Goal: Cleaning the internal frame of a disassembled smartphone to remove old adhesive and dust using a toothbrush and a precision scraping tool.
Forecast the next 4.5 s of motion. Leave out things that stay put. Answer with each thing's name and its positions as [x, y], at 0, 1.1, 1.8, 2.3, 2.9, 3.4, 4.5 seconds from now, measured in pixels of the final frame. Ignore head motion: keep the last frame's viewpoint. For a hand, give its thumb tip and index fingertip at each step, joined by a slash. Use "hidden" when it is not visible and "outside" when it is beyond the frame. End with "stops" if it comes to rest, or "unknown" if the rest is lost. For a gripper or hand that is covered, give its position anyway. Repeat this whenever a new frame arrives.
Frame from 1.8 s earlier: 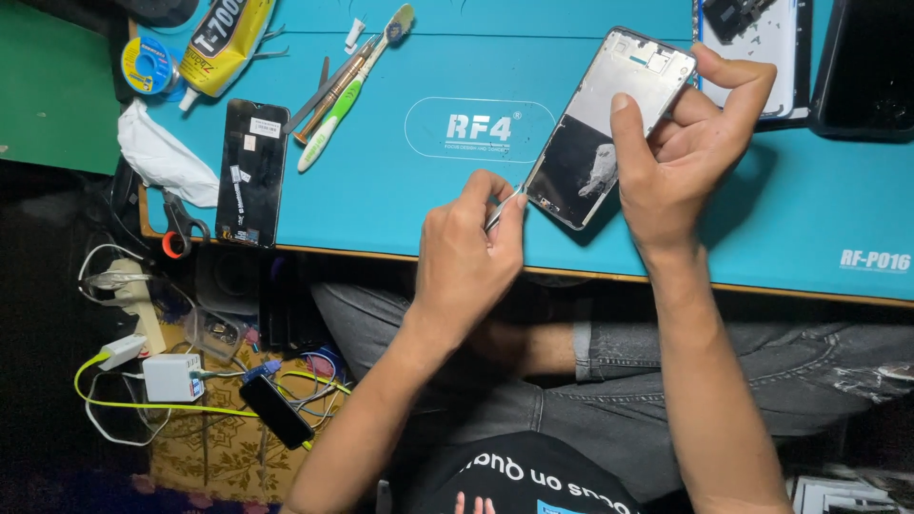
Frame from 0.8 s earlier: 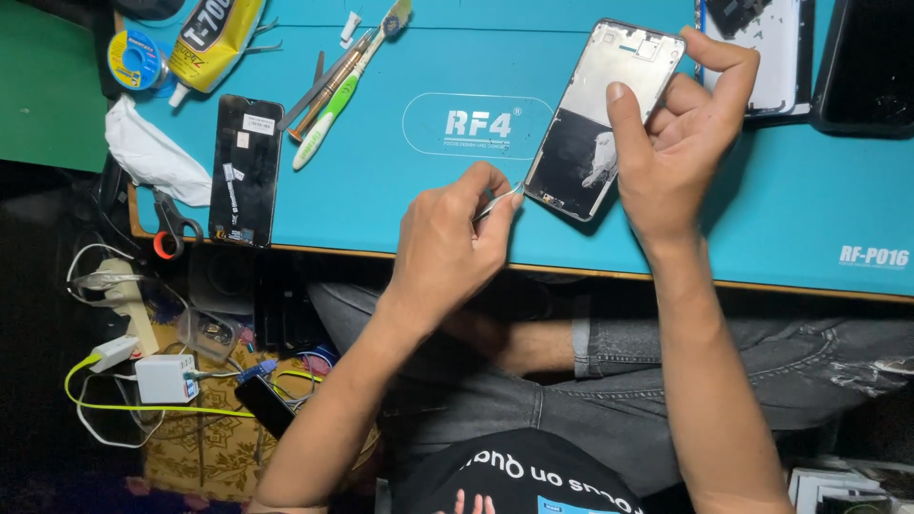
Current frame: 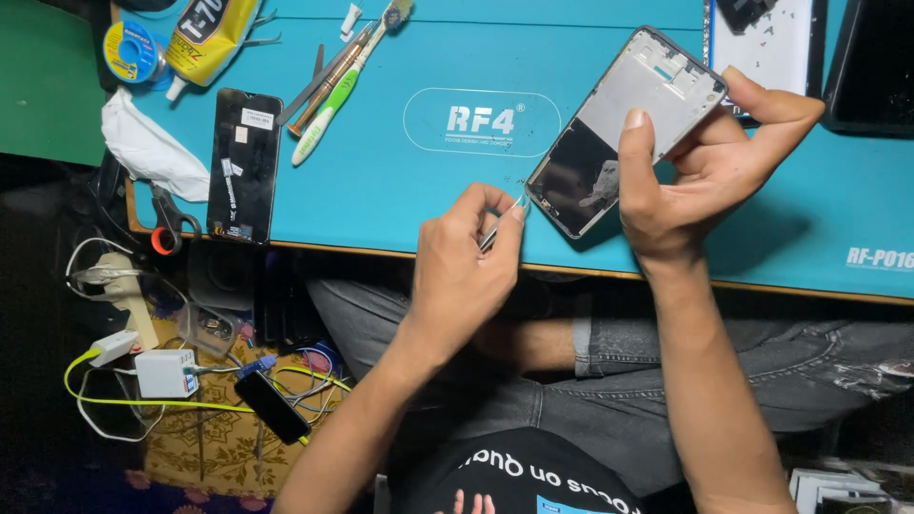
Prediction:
silver and black smartphone frame: [623, 133] [622, 129] [620, 131] [619, 131] [619, 128] [610, 114] [589, 113]
metal tweezers: [501, 224] [507, 218] [505, 224] [505, 222] [502, 209] [503, 204] [503, 194]
left hand: [514, 216]/[510, 222] [516, 216]/[513, 217] [516, 217]/[512, 223] [516, 217]/[512, 224] [511, 206]/[506, 207] [512, 203]/[507, 204] [512, 190]/[508, 189]
right hand: [650, 124]/[736, 91] [647, 122]/[730, 90] [649, 123]/[730, 94] [646, 123]/[732, 90] [643, 116]/[728, 83] [626, 85]/[705, 30] [603, 83]/[658, 23]

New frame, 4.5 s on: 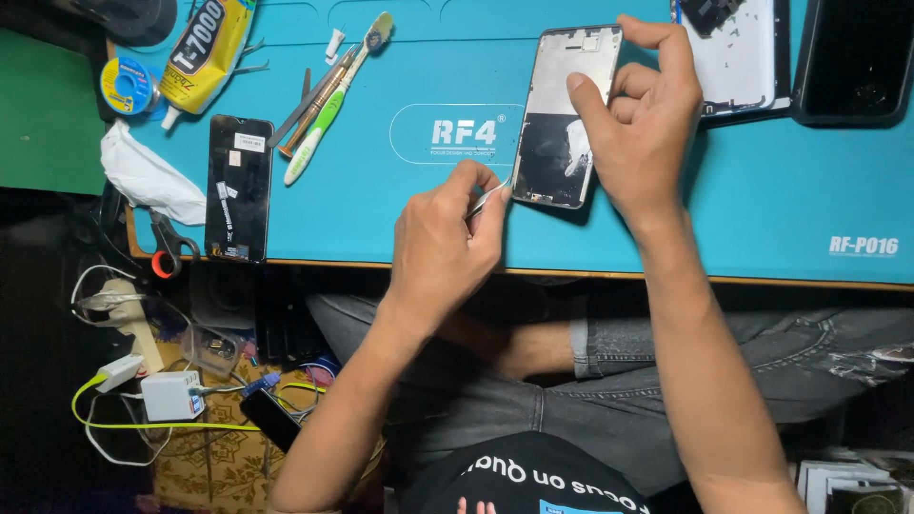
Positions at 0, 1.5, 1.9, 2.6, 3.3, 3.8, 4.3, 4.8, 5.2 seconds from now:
silver and black smartphone frame: [567, 117] [553, 129] stops
metal tweezers: [487, 200] [479, 217] [484, 205] [472, 216] [483, 209] [484, 195] [483, 149] [483, 137] [482, 88]
left hand: [496, 195]/[491, 195] [495, 213]/[490, 216] [507, 209]/[489, 215] [482, 218]/[481, 212] [487, 211]/[476, 207] [488, 194]/[478, 198] [491, 148]/[476, 154] [491, 135]/[478, 141] [491, 85]/[476, 97]
right hand: [579, 88]/[625, 28] [564, 94]/[596, 39] [565, 96]/[600, 43] [568, 94]/[602, 43] [565, 96]/[597, 42] [566, 94]/[596, 37] stops

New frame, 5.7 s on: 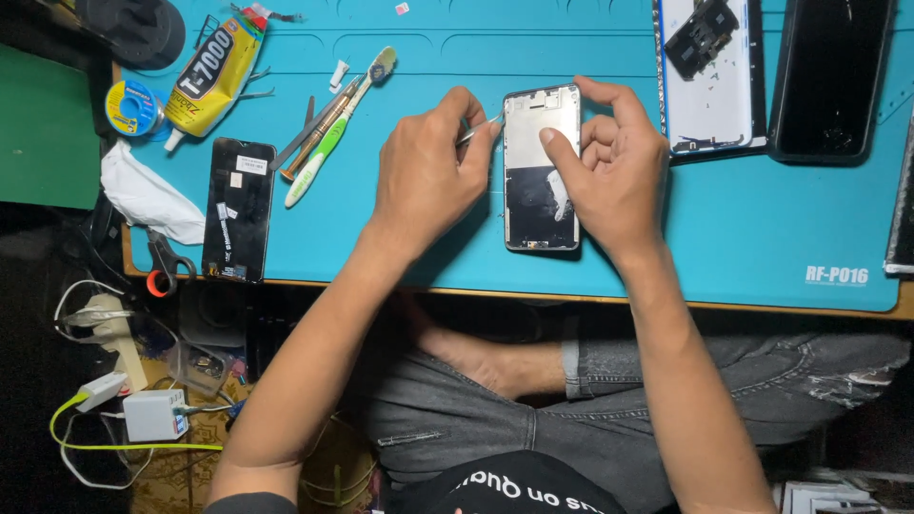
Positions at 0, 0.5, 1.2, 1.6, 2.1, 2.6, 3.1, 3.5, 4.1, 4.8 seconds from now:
metal tweezers: [478, 128] [477, 208] [470, 141] [468, 169] [477, 171] [475, 171] [475, 162] [476, 141] [476, 132] [472, 124]
left hand: [485, 127]/[472, 135] [485, 207]/[471, 209] [481, 141]/[467, 144] [480, 165]/[467, 172] [490, 164]/[477, 172] [488, 164]/[475, 172] [488, 155]/[475, 163] [492, 144]/[475, 155] [490, 128]/[475, 141] [483, 123]/[472, 133]

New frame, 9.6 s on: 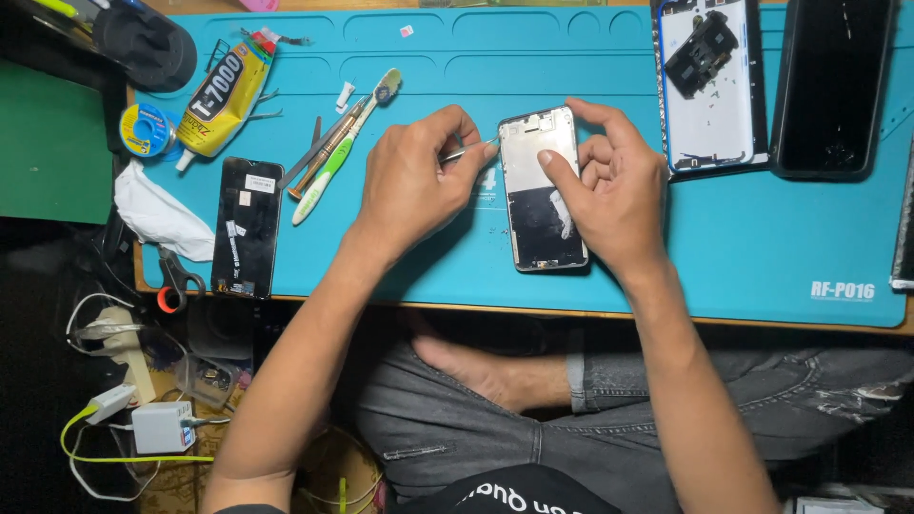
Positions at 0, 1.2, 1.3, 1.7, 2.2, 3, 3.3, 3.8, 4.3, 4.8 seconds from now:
metal tweezers: [464, 151] [470, 169] [469, 162] [469, 171] [473, 176] [470, 174] [467, 163] [466, 141] [471, 173] [475, 198]
left hand: [481, 150]/[468, 157] [488, 171]/[470, 175] [485, 162]/[468, 168] [486, 172]/[469, 179] [489, 177]/[470, 183] [488, 176]/[468, 180] [487, 168]/[469, 165] [485, 142]/[467, 141] [489, 170]/[469, 181] [491, 197]/[472, 203]

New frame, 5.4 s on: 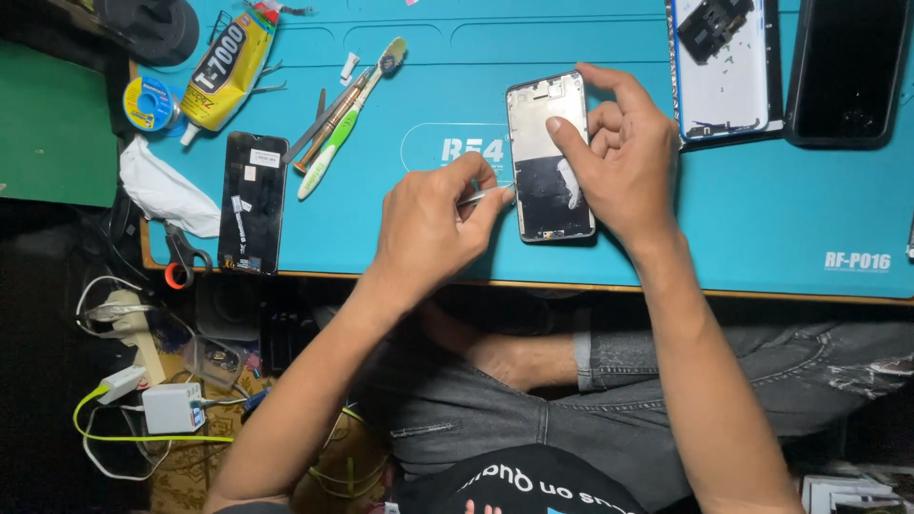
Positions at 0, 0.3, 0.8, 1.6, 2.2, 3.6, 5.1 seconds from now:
silver and black smartphone frame: [551, 157] [549, 156] [549, 155] [555, 156] [608, 162] [613, 198] [607, 207]
metal tweezers: [484, 194] [483, 198] [485, 229] [488, 246] [480, 221] [485, 224] [491, 218]
left hand: [501, 194]/[481, 200] [499, 197]/[479, 203] [502, 227]/[483, 231] [501, 242]/[484, 249] [491, 218]/[480, 224] [495, 219]/[487, 225] [501, 211]/[488, 220]
right hand: [558, 127]/[578, 71] [557, 124]/[577, 71] [556, 124]/[577, 72] [566, 125]/[593, 69] [644, 156]/[711, 134] [653, 199]/[717, 207] [638, 212]/[702, 164]

